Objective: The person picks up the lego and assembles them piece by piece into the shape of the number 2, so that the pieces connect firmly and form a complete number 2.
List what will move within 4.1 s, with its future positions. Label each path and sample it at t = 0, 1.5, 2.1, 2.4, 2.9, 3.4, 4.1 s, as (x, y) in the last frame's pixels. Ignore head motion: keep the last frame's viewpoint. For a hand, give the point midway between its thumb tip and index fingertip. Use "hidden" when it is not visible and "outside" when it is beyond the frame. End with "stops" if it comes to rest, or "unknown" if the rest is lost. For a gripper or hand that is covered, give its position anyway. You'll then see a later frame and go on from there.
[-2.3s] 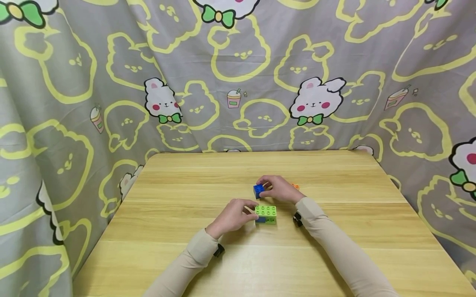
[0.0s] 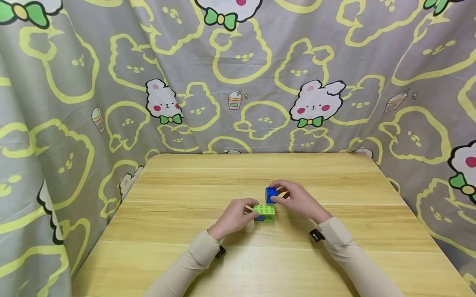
right hand: (270, 194) (268, 205) stops

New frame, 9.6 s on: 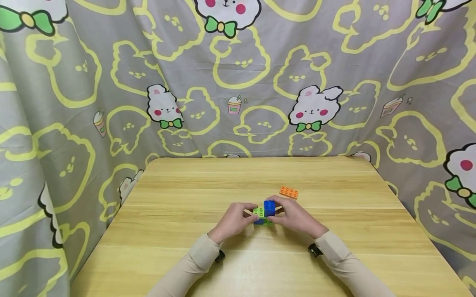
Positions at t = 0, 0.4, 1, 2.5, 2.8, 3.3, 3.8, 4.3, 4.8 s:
flat orange lego plate: (289, 192) (289, 192) (289, 192) (289, 191) (289, 191) (288, 192) (286, 191) (282, 190) (277, 192)
left hand: (260, 214) (260, 214) (260, 214) (260, 214) (260, 214) (260, 214) (260, 213) (257, 204) (257, 198)
right hand: (266, 213) (268, 211) (276, 193) (289, 193) (290, 194) (291, 196) (288, 195) (285, 193) (281, 195)

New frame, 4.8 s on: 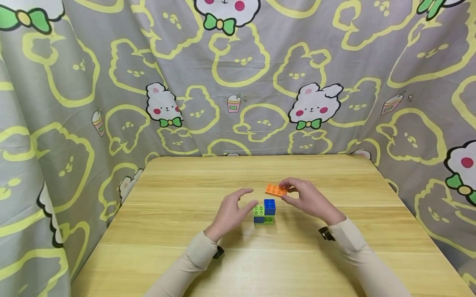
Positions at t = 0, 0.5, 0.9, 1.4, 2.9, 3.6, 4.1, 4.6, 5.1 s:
flat orange lego plate: (277, 191) (271, 195) (266, 199) (266, 200) stops
right hand: (281, 194) (276, 199) (272, 203) stops

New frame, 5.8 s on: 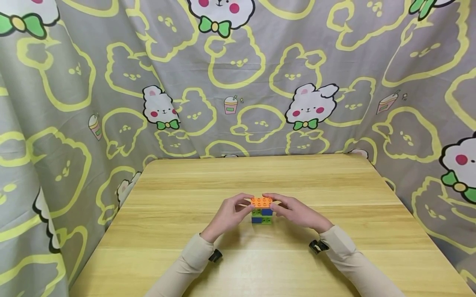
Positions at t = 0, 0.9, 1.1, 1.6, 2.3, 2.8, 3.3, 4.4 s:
right hand: (267, 201) (273, 207) (272, 208) (272, 209) (273, 205) stops

